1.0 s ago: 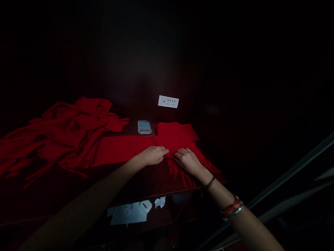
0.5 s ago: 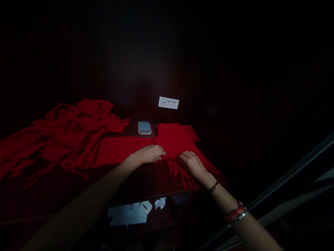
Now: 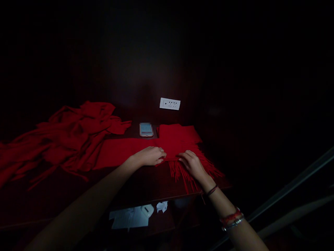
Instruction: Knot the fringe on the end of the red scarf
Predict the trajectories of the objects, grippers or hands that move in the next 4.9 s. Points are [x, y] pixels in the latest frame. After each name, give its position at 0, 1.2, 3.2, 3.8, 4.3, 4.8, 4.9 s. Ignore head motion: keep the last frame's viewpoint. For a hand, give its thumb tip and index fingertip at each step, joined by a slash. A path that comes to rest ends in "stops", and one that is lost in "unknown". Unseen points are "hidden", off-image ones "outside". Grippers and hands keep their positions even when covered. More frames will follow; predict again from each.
long red fringed scarf: [141, 147] [147, 150] [149, 148] [154, 129] [147, 121] [148, 113] [146, 121]
left hand: [163, 160]/[162, 160] [149, 155]/[153, 145] [142, 146]/[146, 147] [138, 115]/[138, 115] [137, 98]/[136, 101] [137, 98]/[138, 100] [130, 111]/[136, 113]
right hand: [180, 159]/[178, 158] [188, 160]/[182, 160] [199, 153]/[197, 152] [203, 116]/[201, 116] [197, 118]/[197, 118] [203, 107]/[201, 107] [201, 121]/[199, 122]

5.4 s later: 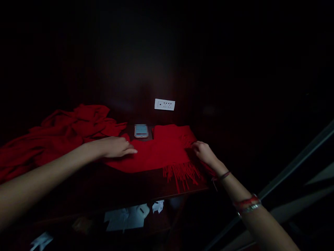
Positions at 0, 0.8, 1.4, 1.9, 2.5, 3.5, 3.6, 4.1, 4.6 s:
long red fringed scarf: [138, 158] [133, 153] stops
left hand: [139, 152]/[134, 155] [162, 152]/[160, 144] [163, 150]/[162, 142] [174, 149]/[172, 143] [172, 145]/[172, 144] unknown
right hand: [194, 148]/[189, 149] [187, 137]/[185, 136] [187, 137]/[184, 136] [191, 136]/[189, 136] [181, 142]/[180, 142] [189, 151]/[185, 152] [193, 150]/[190, 151] [192, 151]/[187, 151] [197, 155]/[192, 155]

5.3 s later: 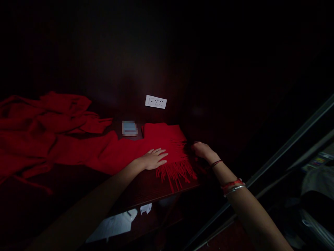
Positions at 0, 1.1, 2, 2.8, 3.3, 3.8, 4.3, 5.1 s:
long red fringed scarf: [120, 154] [118, 153] [119, 154] [120, 153] [121, 150] [123, 148] [116, 148] [116, 148]
right hand: [195, 150]/[192, 152] [180, 146]/[177, 147] [178, 141]/[175, 141] [185, 142]/[185, 143] [171, 144]/[172, 143] [161, 165]/[156, 161] [146, 166]/[145, 165] [152, 163]/[150, 163]

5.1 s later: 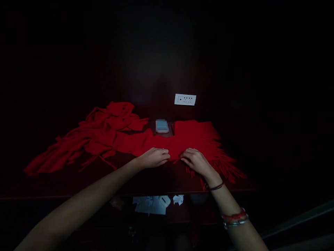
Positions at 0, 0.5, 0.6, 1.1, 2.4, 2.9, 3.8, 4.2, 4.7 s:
left hand: [168, 160]/[167, 160] [170, 161]/[169, 160] [169, 162]/[169, 162] [167, 145]/[169, 146] [169, 159]/[169, 160] [176, 164]/[176, 159] [182, 158]/[181, 158] [181, 156]/[182, 155] [194, 155]/[192, 154]
right hand: [182, 159]/[180, 159] [185, 160]/[182, 161] [185, 160]/[182, 161] [187, 150]/[181, 150] [187, 159]/[186, 160] [189, 161]/[186, 160] [201, 157]/[199, 156] [205, 156]/[203, 156] [207, 156]/[205, 155]

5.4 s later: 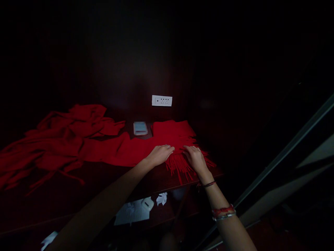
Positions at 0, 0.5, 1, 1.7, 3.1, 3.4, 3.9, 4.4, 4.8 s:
left hand: [172, 152]/[172, 152] [173, 154]/[171, 154] [170, 156]/[170, 156] [170, 155]/[171, 156] [164, 154]/[163, 154] [157, 155]/[157, 155] stops
right hand: [184, 152]/[182, 147] [182, 154]/[180, 154] [191, 153]/[187, 152] [194, 153]/[190, 149] [172, 154]/[171, 155] [171, 154]/[171, 153] [162, 155]/[163, 156] [161, 156]/[162, 156] [159, 156]/[159, 154]

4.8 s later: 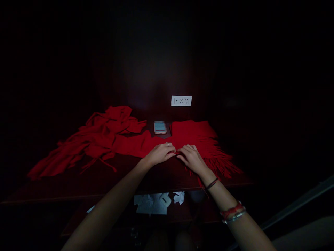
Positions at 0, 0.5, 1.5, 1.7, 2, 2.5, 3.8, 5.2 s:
left hand: [175, 154]/[174, 154] [174, 153]/[174, 153] [173, 151]/[173, 152] [174, 151]/[173, 153] [171, 149]/[172, 148] [173, 152]/[172, 151] [170, 149]/[171, 150] [157, 148]/[162, 145]

